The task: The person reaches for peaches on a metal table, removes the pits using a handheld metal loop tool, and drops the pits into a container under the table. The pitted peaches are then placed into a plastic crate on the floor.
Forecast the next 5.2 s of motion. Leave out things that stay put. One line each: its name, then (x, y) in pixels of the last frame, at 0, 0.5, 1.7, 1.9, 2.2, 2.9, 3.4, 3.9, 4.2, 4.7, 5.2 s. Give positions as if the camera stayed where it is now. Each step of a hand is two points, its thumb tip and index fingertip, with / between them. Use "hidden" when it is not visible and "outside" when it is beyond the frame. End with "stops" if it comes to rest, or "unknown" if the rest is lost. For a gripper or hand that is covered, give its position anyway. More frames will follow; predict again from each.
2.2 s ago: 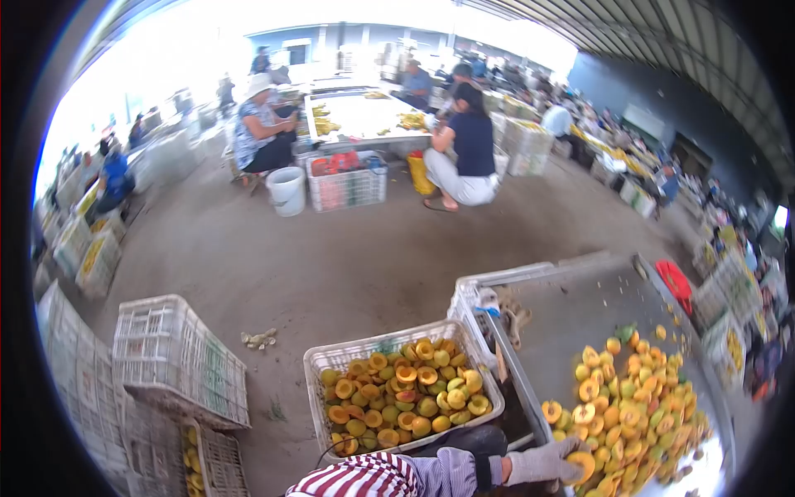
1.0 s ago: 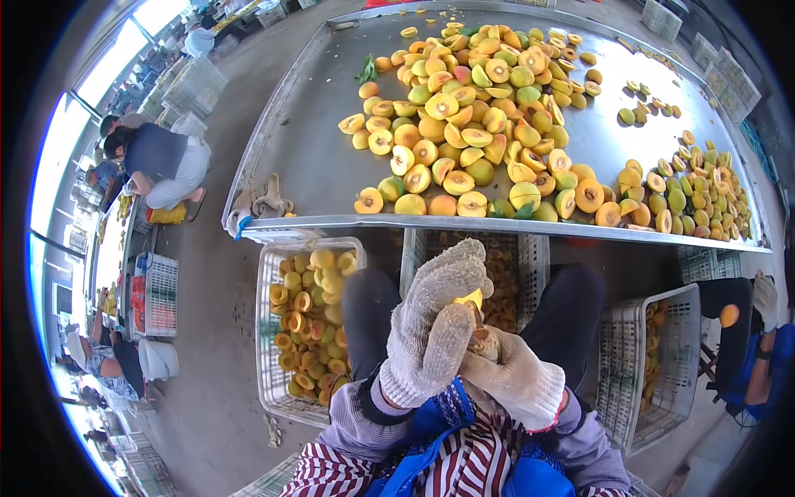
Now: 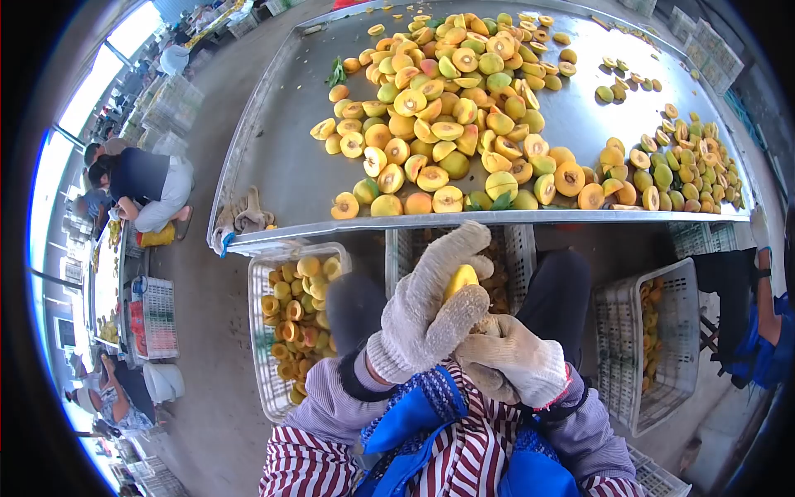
metal loop pitting tool: (479, 326) (477, 325) (480, 328) hidden hidden hidden (504, 297) (498, 263) (475, 270) (484, 278) (472, 266)
yellow peach half: (462, 282) hidden hidden hidden hidden hidden (518, 271) (477, 233) (472, 237) (344, 247) hidden
left hand: (473, 288)/(482, 251) (473, 275)/(478, 257) (490, 286)/(494, 273) (507, 290)/(503, 276) (515, 284)/(514, 274) (514, 280)/(522, 266) (517, 249)/(524, 247) (455, 190)/(487, 207) (450, 204)/(479, 212) (336, 230)/(337, 220) (359, 191)/(350, 185)
right hand: (453, 345)/(462, 361) (444, 342)/(449, 357) (462, 353)/(483, 375) (466, 354)/(489, 376) (481, 352)/(486, 365) (498, 341)/(491, 357) (499, 312)/(493, 334) (478, 295)/(486, 310) (458, 294)/(469, 308) (470, 310)/(472, 308) (456, 291)/(460, 286)

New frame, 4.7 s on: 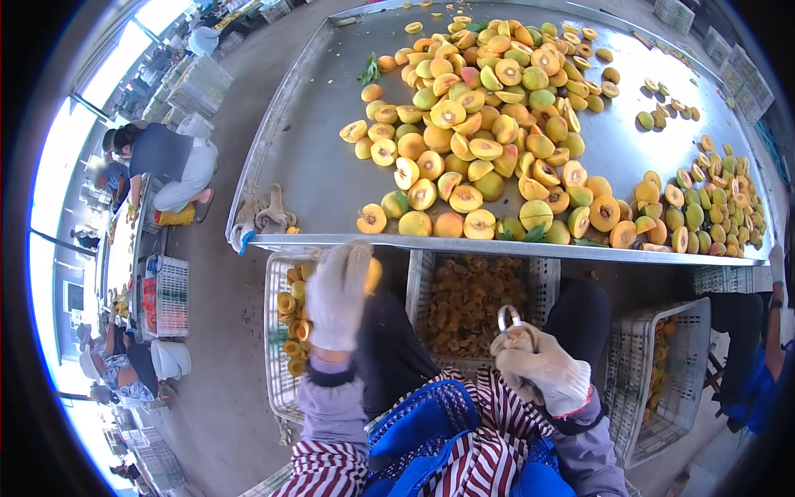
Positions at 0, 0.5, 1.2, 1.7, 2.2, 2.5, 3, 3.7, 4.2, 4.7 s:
metal loop pitting tool: (511, 326) (500, 310) (492, 331) (506, 348) (513, 363) (518, 372) (498, 342) (510, 312) (507, 311) (486, 316)
yellow peach half: (371, 220) (380, 210) (494, 307) (519, 323) (530, 344) (538, 358) (465, 291) hidden hidden hidden
yellow peach half: (415, 225) (415, 225) (415, 225) (415, 225) (415, 225) (415, 225) (415, 225) (415, 225) (415, 215) (467, 289)
left hand: (363, 257)/(364, 244) (388, 209)/(379, 198) (466, 290)/(496, 268) (523, 300)/(530, 291) (544, 371)/(554, 349) (540, 334)/(563, 325) (439, 252)/(463, 243) (350, 259)/(344, 247) (415, 200)/(414, 193) (444, 240)/(490, 256)
right hand: (493, 359)/(495, 353) (481, 336)/(485, 327) (466, 349)/(480, 334) (483, 367)/(490, 382) (512, 395)/(511, 414) (515, 396)/(504, 413) (483, 375)/(489, 380) (489, 338)/(488, 323) (491, 334)/(492, 323) (470, 341)/(491, 327)

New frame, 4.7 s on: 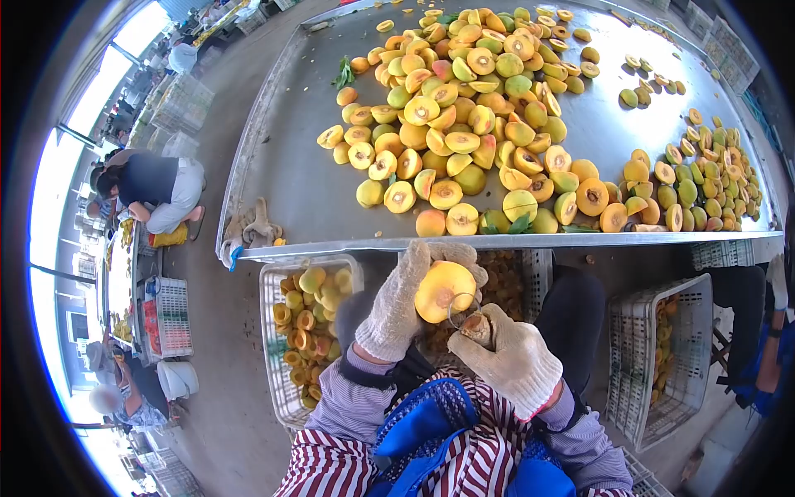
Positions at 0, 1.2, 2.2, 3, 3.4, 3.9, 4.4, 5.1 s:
metal loop pitting tool: (468, 317) (474, 338) (505, 390) (485, 313) (485, 305) (499, 310) (487, 334) (500, 357)
yellow peach half: (445, 291) (459, 339) (531, 386) hidden hidden hidden hidden hidden
peach half with leaf: (370, 194) (370, 194) (370, 194) (370, 194) (360, 195) (444, 275) (487, 345) (510, 366)
left hand: (413, 244)/(467, 255) (425, 316)/(448, 279) (517, 371)/(543, 344) (355, 238)/(348, 215) (370, 198)/(363, 181) (432, 249)/(451, 232) (444, 306)/(480, 271) (533, 350)/(546, 316)
right hand: (453, 344)/(474, 328) (454, 365)/(472, 348) (507, 410)/(497, 431) (476, 340)/(487, 354) (473, 334)/(486, 340) (478, 335)/(491, 331) (464, 360)/(472, 347) (492, 391)/(496, 411)

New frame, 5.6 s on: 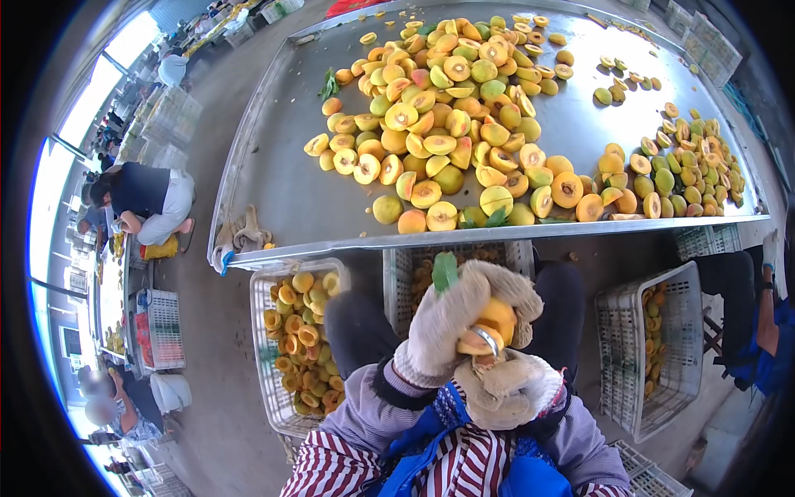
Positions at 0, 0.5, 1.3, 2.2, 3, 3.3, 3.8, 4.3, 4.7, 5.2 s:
metal loop pitting tool: (487, 345) (505, 284) (457, 309) (454, 313) (467, 318) (477, 310) (498, 293) (465, 319) (447, 326) (449, 346)
yellow-green peach half: (388, 209) (388, 209) (436, 272) (421, 295) (466, 303) (465, 302) (463, 300) (405, 302) (413, 311) (442, 334)
left hand: (485, 289)/(518, 286) (340, 246)/(326, 231) (424, 259)/(424, 227) (386, 250)/(438, 263) (456, 283)/(467, 281) (459, 289)/(461, 259) (465, 313)/(473, 272) (398, 300)/(406, 266) (367, 291)/(415, 264) (410, 310)/(451, 291)
right hand: (491, 370)/(493, 398) (499, 315)/(503, 333) (440, 321)/(448, 324) (443, 343)/(461, 327) (448, 350)/(450, 340) (456, 347)/(462, 348) (473, 305)/(478, 320) (444, 352)/(452, 349) (433, 355)/(440, 341) (428, 376)/(436, 376)

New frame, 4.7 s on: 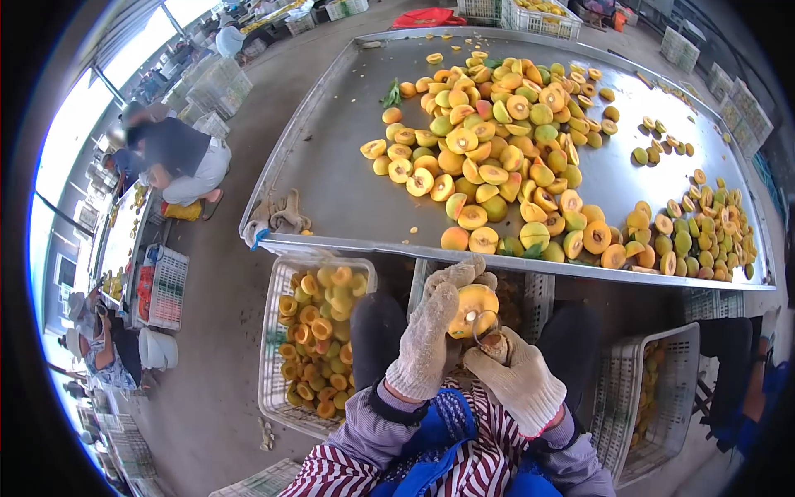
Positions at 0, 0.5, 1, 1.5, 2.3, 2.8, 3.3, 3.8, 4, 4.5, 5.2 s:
metal loop pitting tool: (488, 333) (488, 351) (503, 343) (520, 334) (498, 304) (490, 301) (490, 309) (493, 328) (501, 334) (513, 329) (528, 322)
yellow-green peach half: (472, 311) (500, 332) (464, 306) (437, 286) hidden hidden hidden hidden hidden hidden hidden
orange blushed peach half: (455, 239) (455, 239) (455, 239) (455, 239) (432, 216) (462, 250) (472, 290) (493, 308) (507, 311) hidden hidden
left hand: (440, 285)/(476, 272) (484, 304)/(509, 298) (541, 374)/(539, 342) (410, 247)/(436, 253) (437, 226)/(423, 204) (473, 263)/(466, 233) (451, 260)/(482, 259) (477, 283)/(498, 265) (499, 285)/(510, 272) (539, 327)/(541, 314) (393, 246)/(380, 224)
right hand: (472, 357)/(478, 347) (467, 375)/(470, 378) (497, 392)/(502, 415) (514, 363)/(515, 379) (486, 319)/(487, 324) (482, 316)/(488, 316) (475, 338)/(491, 324) (470, 348)/(474, 340) (477, 354)/(479, 364) (508, 376)/(505, 399) (524, 348)/(522, 369)

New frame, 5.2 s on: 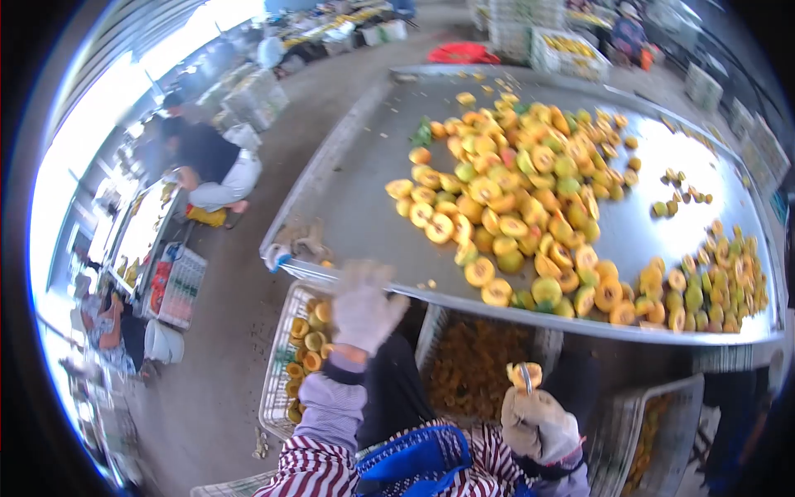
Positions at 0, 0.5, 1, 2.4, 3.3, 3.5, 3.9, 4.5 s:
metal loop pitting tool: (525, 380) (503, 370) hidden (516, 394) (500, 404) (500, 409) (503, 399) hidden
green peach half: (466, 253) (466, 254) (498, 340) (485, 385) (488, 385) (492, 394) (500, 383) (523, 393)
left hand: (408, 293)/(398, 271) (470, 258)/(455, 244) (490, 368)/(504, 335) (478, 369)/(503, 352) (474, 351)/(512, 360) (478, 359)/(518, 362) (488, 404)/(509, 346) (526, 409)/(536, 368)
right hand: (517, 403)/(514, 422) (490, 389)/(494, 405) (529, 346)/(518, 355) (480, 408)/(503, 379) (477, 418)/(502, 409) (476, 424)/(498, 412) (480, 419)/(494, 402) (488, 438)/(493, 447)

